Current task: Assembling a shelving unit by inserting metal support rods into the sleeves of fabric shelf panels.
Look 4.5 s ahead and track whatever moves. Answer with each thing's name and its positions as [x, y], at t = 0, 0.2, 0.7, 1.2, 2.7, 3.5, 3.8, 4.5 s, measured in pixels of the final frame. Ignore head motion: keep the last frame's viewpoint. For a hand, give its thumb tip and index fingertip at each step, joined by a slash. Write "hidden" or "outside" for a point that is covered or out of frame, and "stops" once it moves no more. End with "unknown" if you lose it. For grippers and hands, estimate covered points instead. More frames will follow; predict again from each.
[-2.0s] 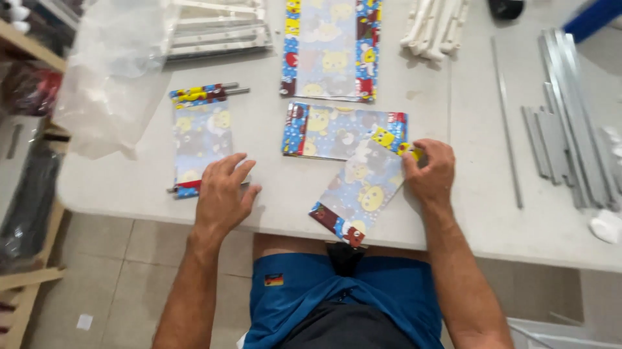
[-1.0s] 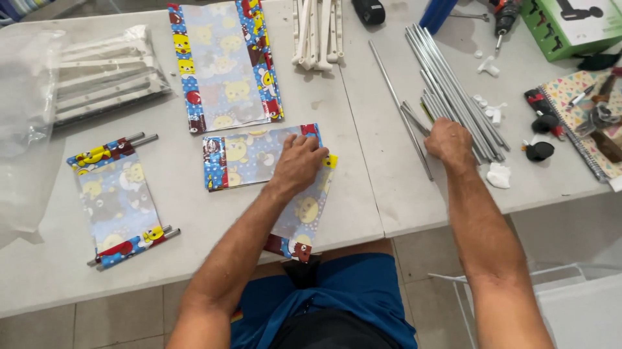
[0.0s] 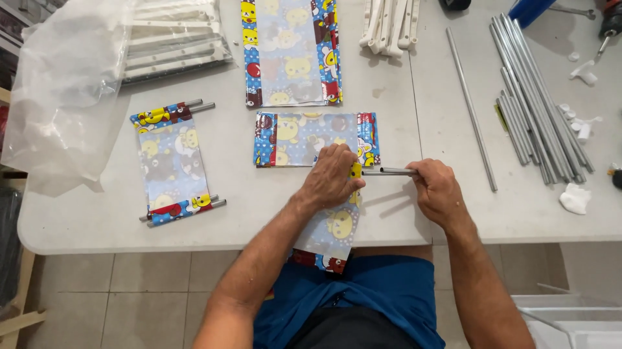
small cartoon-print fabric panel: [332, 215] [332, 215] [332, 216] [330, 215] [333, 214] [341, 207] [342, 207] [324, 167]
short metal rod: [394, 174] [392, 172] [392, 169] [389, 168] [388, 172] [379, 167] [357, 159] [321, 119]
short metal rod: [406, 172] [405, 170] [405, 166] [404, 166] [408, 179] [409, 153] [417, 127] [417, 161]
left hand: [366, 182]/[354, 166] [366, 181]/[355, 166] [366, 183]/[356, 167] [363, 182]/[356, 168] [364, 169]/[354, 166] [373, 163]/[373, 165] [377, 159]/[377, 159] [337, 165]/[338, 154]
right hand: [414, 172]/[407, 174] [413, 169]/[407, 171] [415, 166]/[407, 167] [415, 163]/[407, 163] [419, 174]/[414, 173] [407, 160]/[405, 158] [400, 138]/[394, 142] [420, 172]/[406, 175]

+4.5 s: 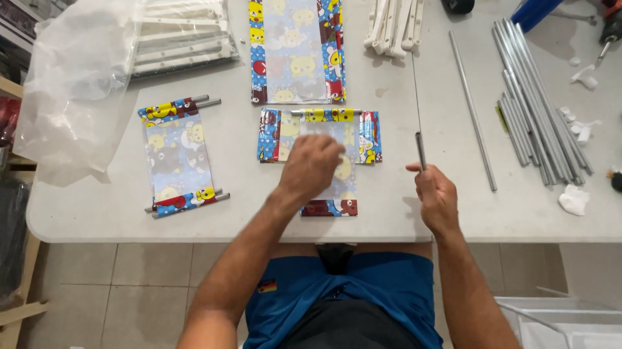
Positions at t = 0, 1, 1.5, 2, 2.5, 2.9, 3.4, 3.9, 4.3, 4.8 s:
small cartoon-print fabric panel: [329, 163] [333, 177] [334, 179] [335, 177] [327, 158] [186, 97] [188, 165] [191, 170] stops
small cartoon-print fabric panel: [317, 136] [317, 136] [317, 136] [317, 136] [317, 136] [317, 136] [317, 136] [325, 137] [332, 178] [334, 187]
stack of small fabric panels: hidden hidden hidden hidden hidden [322, 140] [322, 140] [325, 139] [330, 177] [333, 185]
short metal rod: [328, 114] [338, 131] [338, 131] [338, 131] [336, 132] [204, 146] [179, 124] stops
short metal rod: [422, 158] [385, 240] [385, 245] [349, 227] [313, 188] [136, 29] [200, 214] [202, 220] stops
left hand: [342, 162]/[344, 150] [349, 232]/[346, 229] [348, 231]/[345, 230] [355, 228]/[349, 224] [327, 185]/[334, 179] [176, 32]/[179, 24] [228, 204]/[229, 199] [307, 141]/[306, 118] [316, 204]/[300, 197] [338, 164]/[332, 152]
right hand: [425, 169]/[410, 172] [399, 256]/[390, 248] [397, 255]/[389, 247] [371, 222]/[369, 212] [391, 201]/[390, 196] [385, 205]/[385, 200] [379, 206]/[379, 203] [443, 175]/[451, 169] [508, 142]/[519, 136] [496, 150]/[516, 155]

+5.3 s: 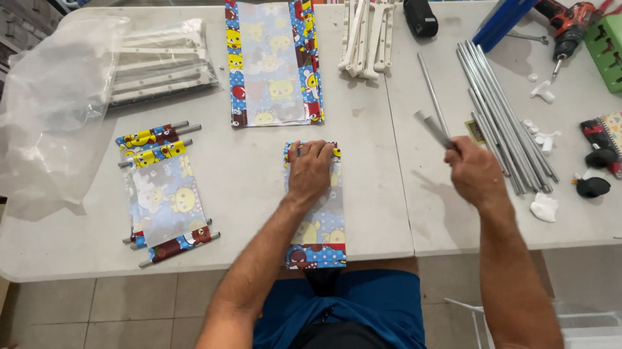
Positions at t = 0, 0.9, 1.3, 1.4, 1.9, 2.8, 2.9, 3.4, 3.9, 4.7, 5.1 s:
small cartoon-print fabric panel: [316, 206] [316, 205] [316, 205] [316, 205] [315, 205] [315, 206] [315, 205] [321, 205] [317, 207] [305, 191] [306, 190]
short metal rod: [434, 132] [362, 150] [364, 147] [363, 147] [360, 145] [358, 141] [357, 142] [362, 154] [324, 162] [315, 151] [315, 151]
short metal rod: [441, 134] [369, 146] [370, 143] [369, 143] [367, 140] [364, 141] [364, 141] [374, 150] [365, 134] [379, 251] [362, 257]
left hand: [329, 158]/[330, 150] [331, 157]/[333, 156] [331, 157]/[334, 152] [331, 158]/[334, 152] [330, 158]/[333, 153] [328, 157]/[333, 153] [328, 156]/[332, 152] [337, 157]/[335, 155] [343, 152]/[340, 155] [325, 257]/[323, 243] [322, 242]/[318, 240]
right hand: [449, 154]/[452, 151] [383, 141]/[374, 140] [385, 137]/[375, 135] [384, 136]/[374, 135] [384, 131]/[373, 131] [384, 131]/[373, 132] [384, 133]/[373, 134] [383, 154]/[381, 150] [359, 144]/[353, 141] [383, 263]/[375, 254] [367, 268]/[359, 258]

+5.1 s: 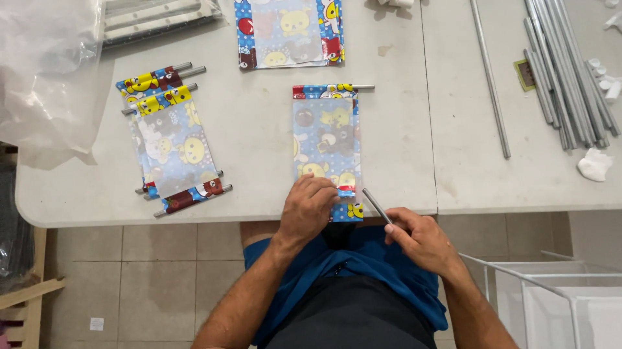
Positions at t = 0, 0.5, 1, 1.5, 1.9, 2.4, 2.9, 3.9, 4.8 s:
small cartoon-print fabric panel: [325, 142] [325, 140] [326, 141] [332, 147] [328, 145] [316, 117] [107, 57] [179, 176] [179, 176]
small cartoon-print fabric panel: hidden hidden hidden hidden hidden [324, 173] [324, 173] [331, 161] [334, 162]
short metal rod: [341, 89] [341, 89] [341, 89] [341, 89] [349, 94] [335, 95] [170, 86] [181, 118] [181, 118]
short metal rod: [383, 213] [374, 212] [373, 195] [331, 195] [335, 199] [294, 135] [259, 169] [198, 228] [198, 228]
short metal rod: hidden hidden hidden hidden hidden hidden hidden [536, 80] [416, 82]
short metal rod: hidden hidden hidden hidden hidden hidden hidden [549, 80] [426, 94]
left hand: [341, 198]/[337, 195] [337, 194]/[333, 194] [341, 196]/[338, 191] [358, 196]/[354, 192] [359, 198]/[355, 195] [314, 133]/[314, 131] outside [346, 114]/[349, 105] [340, 114]/[344, 107]
right hand: [389, 225]/[380, 214] [383, 224]/[373, 212] [387, 200]/[379, 194] [354, 178]/[350, 162] [397, 87]/[398, 75] [405, 94]/[400, 83] [397, 97]/[392, 91] [515, 101]/[531, 87] [429, 114]/[424, 105]

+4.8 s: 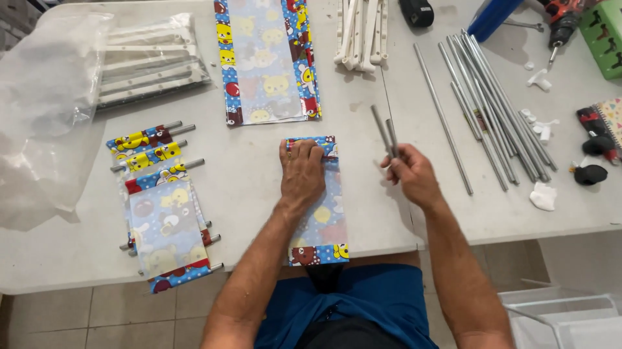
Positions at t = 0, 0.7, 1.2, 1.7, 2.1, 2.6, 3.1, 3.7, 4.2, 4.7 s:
short metal rod: [383, 133] [361, 149] [372, 152] [361, 154] [357, 156] [356, 155] [355, 153] [354, 151] [353, 149] [357, 152]
short metal rod: [393, 142] [383, 153] [391, 149] [375, 143] [373, 145] [372, 144] [367, 141] [366, 139] [363, 140] [371, 143]
right hand: [397, 159]/[392, 151] [377, 168]/[370, 163] [390, 157]/[382, 151] [383, 142]/[376, 143] [378, 145]/[371, 144] [380, 141]/[373, 142] [377, 134]/[370, 138] [377, 131]/[369, 134] [375, 127]/[366, 131] [384, 146]/[378, 146]

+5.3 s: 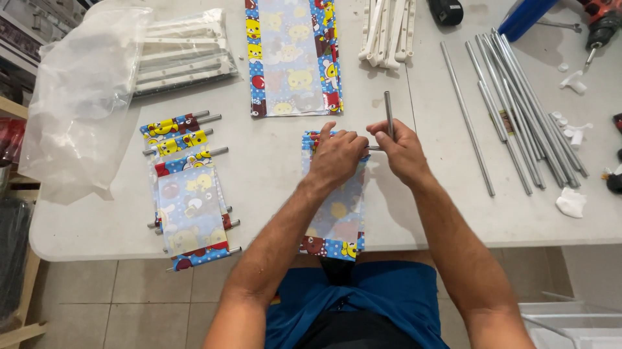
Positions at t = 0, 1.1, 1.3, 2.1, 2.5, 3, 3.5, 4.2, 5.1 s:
short metal rod: [358, 147] [346, 139] stops
short metal rod: [390, 118] [398, 213] [390, 235] [391, 203] [385, 142] [387, 150] [387, 148] [388, 148] [383, 162]
left hand: [367, 147]/[364, 147] [346, 268]/[344, 249] [347, 263]/[344, 245] [344, 153]/[348, 143] [346, 153]/[349, 147] [346, 153]/[350, 154] [346, 154]/[352, 158] [349, 156]/[356, 159] [350, 150]/[358, 145]
right hand: [377, 134]/[371, 129] [406, 226]/[397, 216] [398, 246]/[388, 234] [399, 211]/[392, 201] [394, 145]/[388, 141] [391, 148]/[386, 146] [387, 149]/[383, 147] [386, 149]/[381, 147] [399, 165]/[387, 162]

